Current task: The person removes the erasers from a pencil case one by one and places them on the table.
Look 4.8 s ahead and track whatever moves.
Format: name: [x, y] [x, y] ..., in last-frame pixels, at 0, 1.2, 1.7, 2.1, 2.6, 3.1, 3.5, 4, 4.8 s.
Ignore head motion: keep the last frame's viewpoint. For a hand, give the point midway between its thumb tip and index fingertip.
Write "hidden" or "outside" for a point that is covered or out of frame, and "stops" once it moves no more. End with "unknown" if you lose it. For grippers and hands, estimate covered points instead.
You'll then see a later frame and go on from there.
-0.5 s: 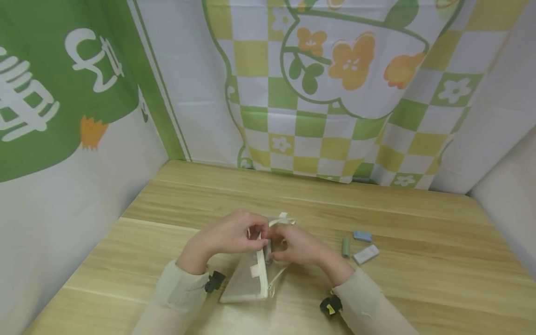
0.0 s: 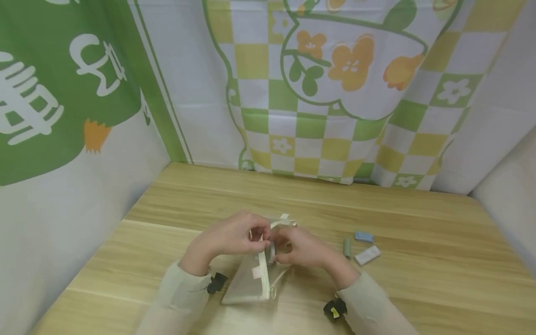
wide gray-white eraser: [271, 252] [282, 251] [287, 251] [293, 251] [298, 248] [305, 242] [312, 239] [320, 233] [330, 227]
right hand: [264, 247] [274, 248] [279, 248] [286, 247] [292, 245] [299, 239] [305, 236] [313, 230] [324, 226]

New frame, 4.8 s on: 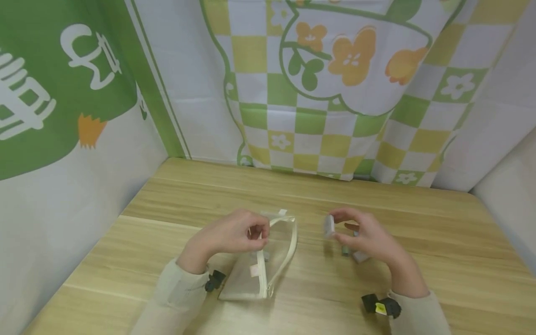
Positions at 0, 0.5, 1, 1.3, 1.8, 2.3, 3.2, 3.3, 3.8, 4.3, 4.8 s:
wide gray-white eraser: [329, 225] [339, 221] [345, 219] [350, 218] [355, 217] [353, 219] [342, 222] [341, 221] [343, 225] stops
right hand: [322, 224] [331, 219] [338, 216] [343, 215] [348, 215] [346, 215] [334, 217] [333, 218] [333, 221] [336, 223] [338, 226]

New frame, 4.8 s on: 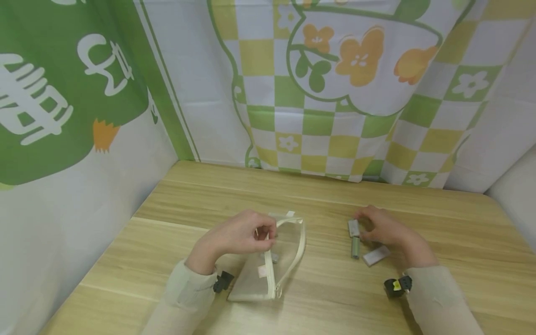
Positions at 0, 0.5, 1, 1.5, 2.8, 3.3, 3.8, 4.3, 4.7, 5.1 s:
right hand: [347, 227] [347, 228] [349, 221] [347, 215] [304, 228] [287, 239] [274, 250] [270, 255] stops

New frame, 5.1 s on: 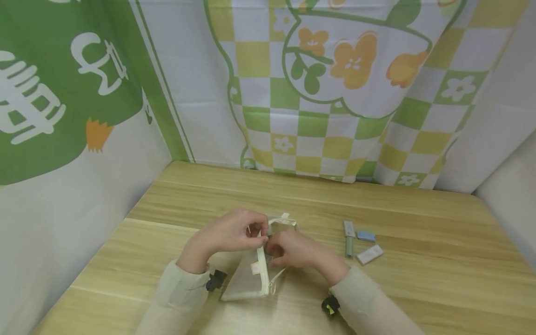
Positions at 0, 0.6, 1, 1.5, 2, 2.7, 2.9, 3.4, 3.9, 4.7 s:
slim white eraser: [269, 259] [269, 258] [270, 258] [271, 257] [273, 256] [278, 254] [281, 252] [285, 249] [293, 241] [301, 236]
right hand: [263, 258] [264, 257] [267, 256] [268, 255] [272, 253] [277, 252] [279, 251] [283, 248] [291, 241] [299, 236]

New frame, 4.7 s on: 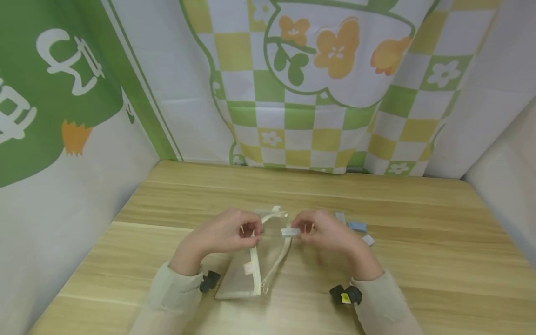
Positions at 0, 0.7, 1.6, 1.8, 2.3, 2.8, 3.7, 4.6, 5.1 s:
slim white eraser: [291, 232] [298, 227] [311, 221] [312, 219] [315, 218] [322, 216] [334, 215] [345, 213] [350, 212]
right hand: [289, 231] [295, 227] [307, 222] [309, 220] [311, 218] [318, 217] [329, 215] [339, 213] [343, 213]

